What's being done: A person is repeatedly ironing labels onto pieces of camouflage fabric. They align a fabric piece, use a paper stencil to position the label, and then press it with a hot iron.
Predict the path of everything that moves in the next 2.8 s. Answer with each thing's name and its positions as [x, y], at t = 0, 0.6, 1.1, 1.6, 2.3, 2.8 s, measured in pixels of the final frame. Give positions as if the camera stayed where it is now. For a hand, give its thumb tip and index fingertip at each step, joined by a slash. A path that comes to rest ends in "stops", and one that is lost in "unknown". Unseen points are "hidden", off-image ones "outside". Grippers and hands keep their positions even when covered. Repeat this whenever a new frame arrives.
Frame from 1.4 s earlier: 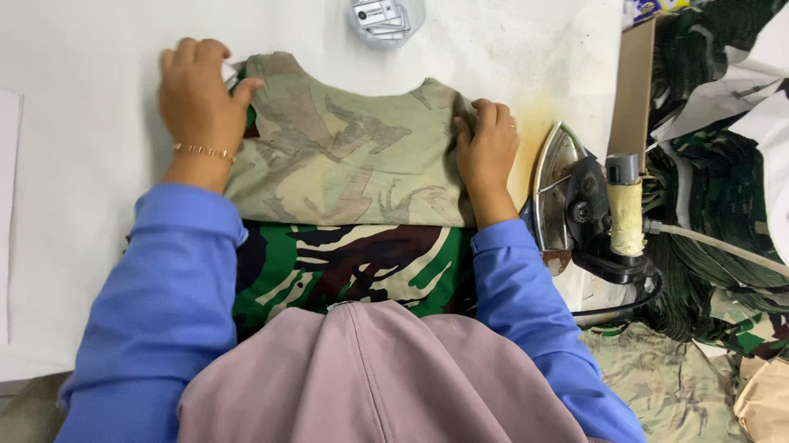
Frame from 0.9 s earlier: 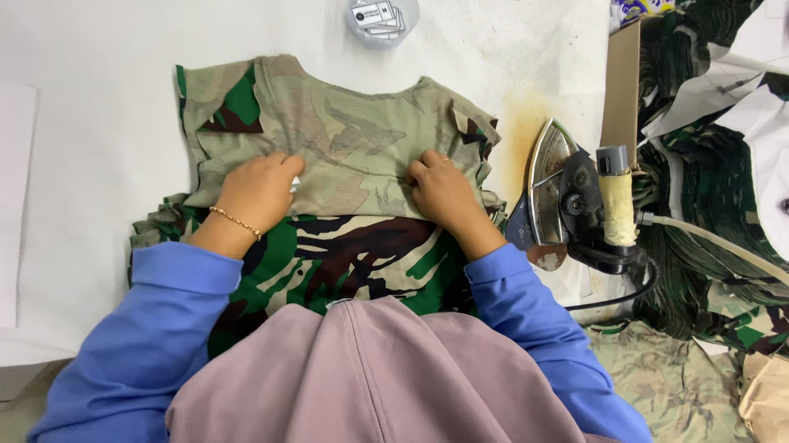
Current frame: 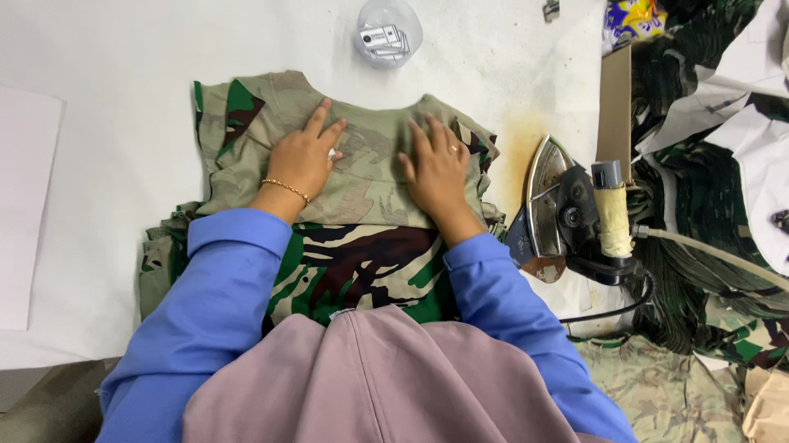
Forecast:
stack of white printed labels: [332, 154] [317, 203] [343, 274] [310, 173] [339, 142] [340, 142]
single white printed label: hidden hidden hidden [385, 152] [362, 138] [365, 136]
left hand: [339, 155]/[342, 123] [313, 195]/[339, 152] [338, 272]/[350, 215] [336, 179]/[327, 168] [347, 151]/[348, 128] [346, 149]/[345, 124]
right hand: [396, 156]/[408, 120] [420, 169]/[422, 148] [351, 277]/[350, 263] [396, 159]/[401, 152] [375, 149]/[380, 130] [379, 151]/[384, 129]

